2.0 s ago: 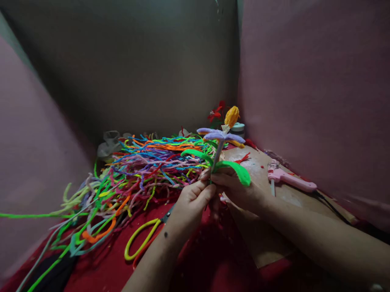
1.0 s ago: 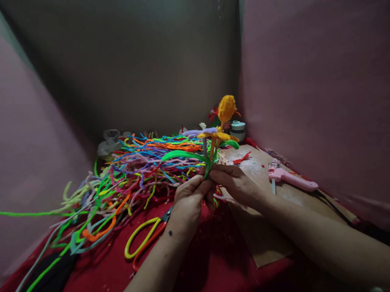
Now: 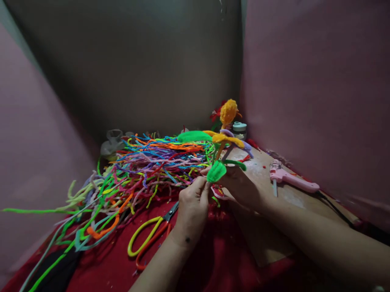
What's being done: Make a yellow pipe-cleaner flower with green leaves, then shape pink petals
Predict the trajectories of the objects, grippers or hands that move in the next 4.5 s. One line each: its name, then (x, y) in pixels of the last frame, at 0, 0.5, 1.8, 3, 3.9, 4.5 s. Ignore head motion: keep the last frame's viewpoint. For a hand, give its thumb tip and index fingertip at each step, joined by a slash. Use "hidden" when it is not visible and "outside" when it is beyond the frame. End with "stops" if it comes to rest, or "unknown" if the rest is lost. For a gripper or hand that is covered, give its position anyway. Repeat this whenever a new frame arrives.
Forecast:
yellow and purple pipe-cleaner flower with green leaves: (221, 150) (216, 151) (215, 149) (226, 171) stops
scissors with yellow and red handles: (154, 233) (154, 233) (154, 233) (154, 233) (224, 252) (236, 235)
left hand: (211, 184)/(216, 193) (214, 179)/(214, 190) (213, 178)/(216, 186) (197, 205)/(197, 204) (232, 254)/(231, 231) (243, 243)/(246, 257)
right hand: (211, 175)/(206, 180) (211, 176)/(206, 178) (220, 180)/(219, 188) (237, 186)/(236, 197) stops

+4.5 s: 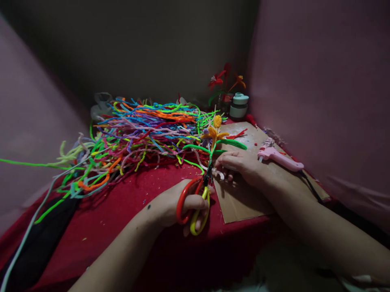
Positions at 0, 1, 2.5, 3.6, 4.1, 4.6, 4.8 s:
yellow and purple pipe-cleaner flower with green leaves: (214, 144) (213, 147) (212, 147) (196, 124) (193, 124) (186, 129) (184, 132)
scissors with yellow and red handles: (197, 199) (154, 187) (112, 198) stops
tape roll with perforated core: hidden hidden (239, 186) (233, 193) (233, 193) (233, 193) hidden
left hand: (210, 206)/(209, 216) (155, 189)/(154, 185) (201, 166)/(199, 172) (198, 161)/(196, 170) (192, 153)/(191, 163) (185, 143)/(183, 138) (190, 147)/(183, 149)
right hand: (218, 161)/(217, 169) (221, 158)/(215, 164) (231, 186)/(227, 174) (195, 149)/(200, 152) (187, 146)/(189, 149) unknown

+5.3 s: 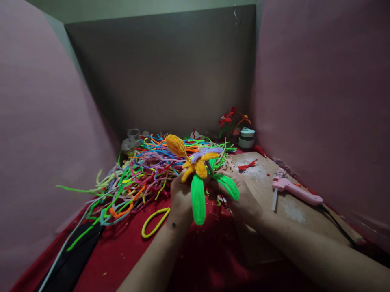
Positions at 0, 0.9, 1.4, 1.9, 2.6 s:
yellow and purple pipe-cleaner flower with green leaves: (201, 169) (208, 163) (211, 163) (207, 170) (208, 167)
left hand: (210, 175)/(203, 179) (210, 176)/(206, 169) (206, 173)/(206, 168) (208, 175)/(205, 184) (210, 177)/(207, 187)
right hand: (211, 183)/(211, 186) (214, 180)/(215, 182) (218, 183)/(217, 188) (216, 190)/(216, 191) (218, 188)/(221, 193)

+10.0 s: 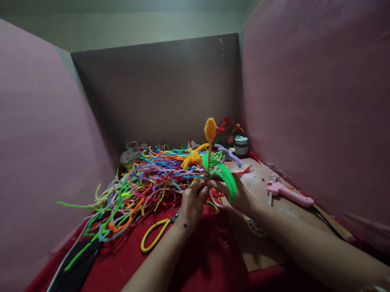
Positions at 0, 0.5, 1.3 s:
left hand: (210, 186)/(211, 191) (208, 188)/(208, 189) (212, 191)/(209, 199)
right hand: (211, 184)/(208, 182) (212, 198)/(216, 193) (207, 186)/(205, 185)

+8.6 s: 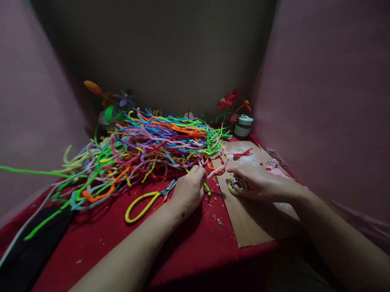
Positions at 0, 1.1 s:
right hand: (240, 190)/(226, 175) (229, 187)/(225, 167)

